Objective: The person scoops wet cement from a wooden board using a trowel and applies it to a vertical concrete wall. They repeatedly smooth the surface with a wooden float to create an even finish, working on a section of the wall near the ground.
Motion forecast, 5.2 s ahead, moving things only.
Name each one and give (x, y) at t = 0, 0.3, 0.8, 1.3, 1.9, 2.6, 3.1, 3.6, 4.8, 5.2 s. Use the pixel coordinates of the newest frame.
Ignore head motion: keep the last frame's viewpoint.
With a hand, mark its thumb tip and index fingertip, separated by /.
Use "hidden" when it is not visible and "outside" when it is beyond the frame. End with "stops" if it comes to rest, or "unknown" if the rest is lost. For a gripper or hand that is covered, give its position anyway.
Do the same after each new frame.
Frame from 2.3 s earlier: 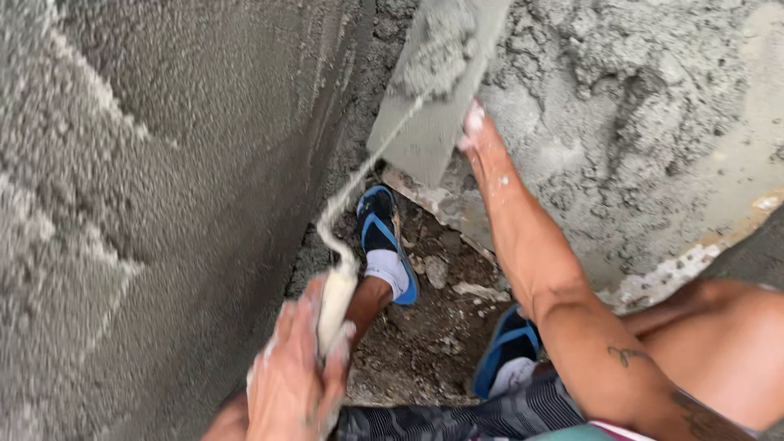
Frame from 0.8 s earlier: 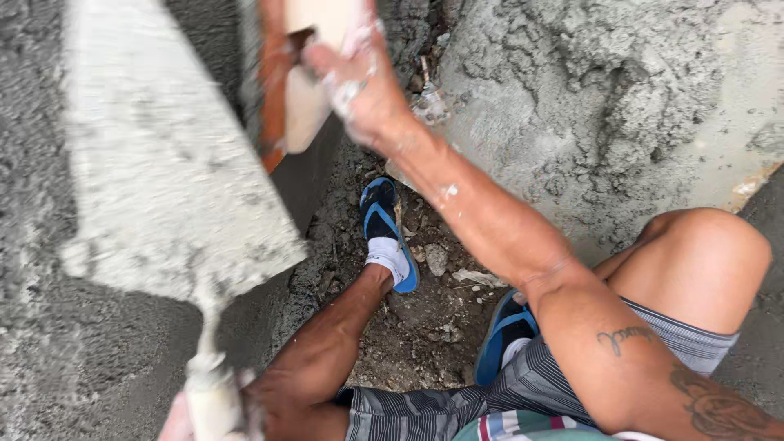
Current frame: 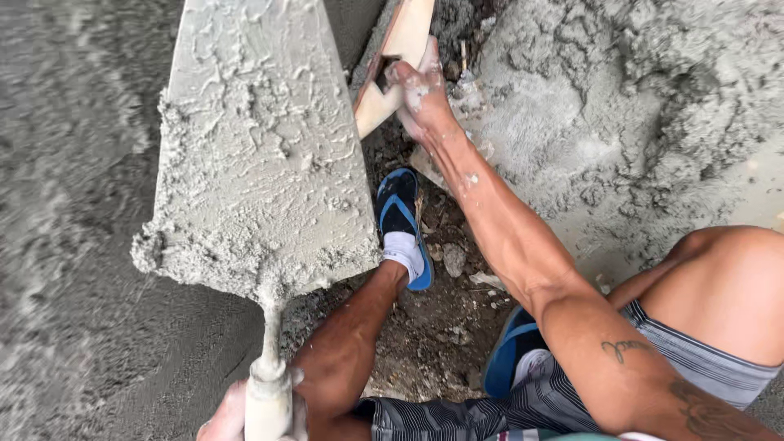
pointed metal trowel with pale handle: (260, 208) (204, 194) (485, 173) (632, 150) (718, 209) (451, 112) (158, 154) (58, 191) (199, 314) (500, 96)
rectangular wooden float: (390, 59) (341, 36) (660, 158) outside (711, 214) (509, 56) outside (379, 25) (307, 114) outside
left hand: (331, 322)/(339, 310) outside/(257, 390) (411, 306)/(391, 265) (577, 201)/(577, 169) (556, 282)/(610, 238) (407, 284)/(397, 229) (323, 345)/(256, 300) (270, 380)/(206, 309) (353, 440)/(302, 378) (469, 152)/(460, 129)
right hand: (391, 74)/(407, 38) (331, 82)/outside (631, 186)/(678, 167) (746, 270)/(781, 261) (700, 223)/(655, 188) (538, 43)/(488, 29) outside outside (417, 174)/(441, 80) outside

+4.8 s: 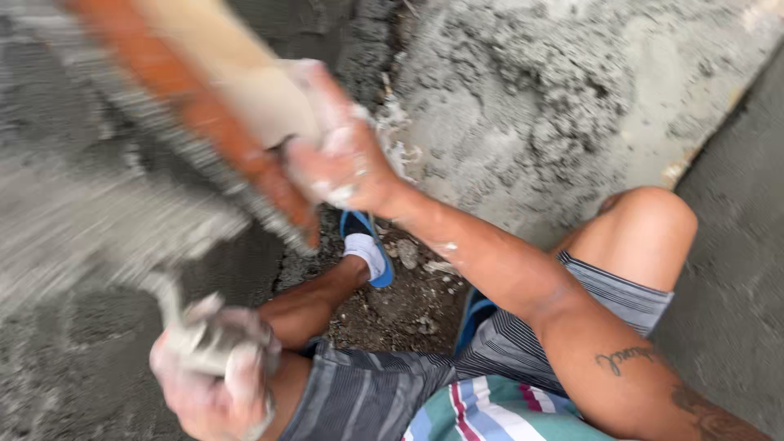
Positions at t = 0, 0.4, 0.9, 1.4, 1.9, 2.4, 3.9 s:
pointed metal trowel with pale handle: (110, 233) (413, 99) (506, 109) (551, 121) (432, 85) (310, 119) (174, 333)
rectangular wooden float: (202, 98) (708, 157) (586, 160) (577, 136) (467, 62) outside (316, 4)
left hand: (254, 342)/(210, 297) (395, 149)/(386, 132) (489, 148)/(486, 140) (474, 207)/(493, 166) (384, 203)/(392, 160) (308, 260)/(272, 220) (306, 396)/(264, 368)
right hand: (303, 141)/(309, 67) (672, 178)/(714, 159) (583, 177)/(576, 158) (556, 139)/(533, 123) (475, 89)/(439, 59) outside (328, 44)/outside

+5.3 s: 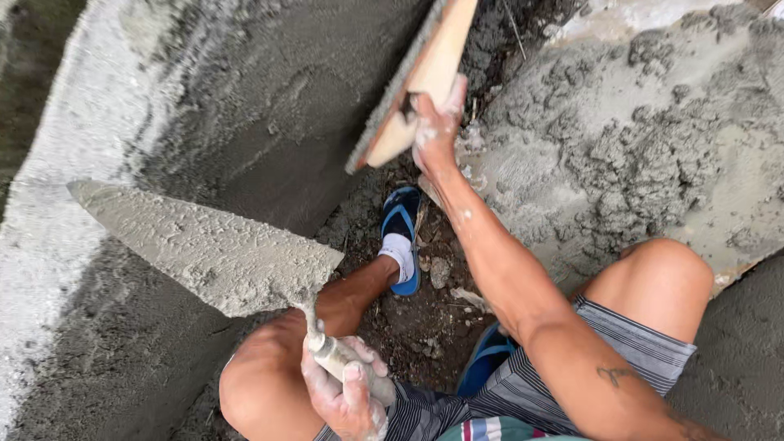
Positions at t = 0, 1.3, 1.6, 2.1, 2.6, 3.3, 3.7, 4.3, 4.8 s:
pointed metal trowel with pale handle: (239, 263) (547, 88) (572, 104) (607, 204) (611, 192) (513, 101) (383, 182) (370, 207) (417, 161)
rectangular wooden float: (419, 74) (706, 278) (715, 272) (663, 271) (623, 214) (564, 136) (473, 62) (467, 46) (485, 14)
left hand: (352, 367)/(316, 330) (514, 150)/(506, 130) (526, 153)/(528, 134) (569, 238)/(566, 220) (547, 253)/(557, 223) (451, 209)/(459, 156) (345, 262)/(338, 223) (329, 277)/(327, 244) (374, 229)/(372, 192)
right hand: (413, 96)/(439, 71) (693, 288)/(715, 284) (690, 284)/(714, 275) (637, 274)/(649, 274) (610, 228)/(607, 215) (549, 136)/(551, 118) (473, 60)/(477, 49) (466, 50)/(477, 31) (482, 26)/(497, 7)

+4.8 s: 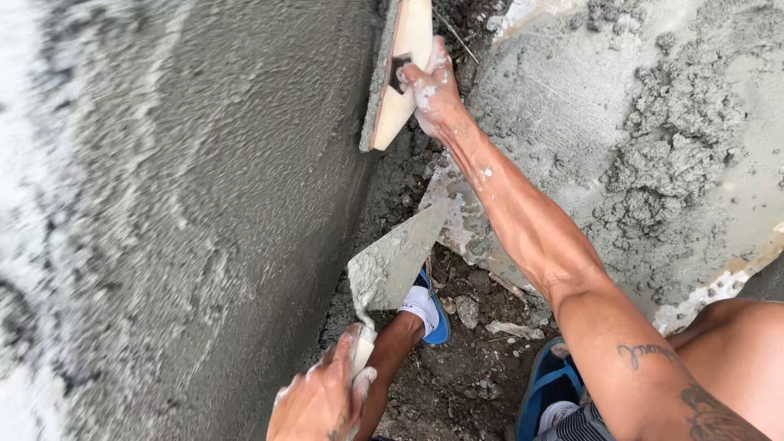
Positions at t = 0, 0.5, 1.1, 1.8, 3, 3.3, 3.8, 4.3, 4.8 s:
pointed metal trowel with pale handle: (388, 263) (405, 258) (398, 293) (400, 267) (490, 236) (539, 267) (625, 219) (690, 260) (613, 216)
rectangular wooden float: (398, 61) (362, 35) (140, 141) (393, 93) outside outside (782, 354) (651, 275) (626, 204)
left hand: (366, 374)/(352, 320) (383, 359)/(368, 314) (384, 369)/(369, 329) (373, 359)/(365, 321) (439, 298)/(437, 257) (486, 304)/(485, 287) (586, 234)/(583, 222) (582, 318)/(607, 276) (479, 317)/(528, 268)
right hand: (401, 75)/(409, 48) (375, 52)/(392, 13) (299, 178)/(304, 105) (395, 111)/(406, 85) (751, 230)/outside (767, 354)/outside (725, 365)/(768, 352) (656, 286)/(620, 257) (605, 213)/(581, 191)

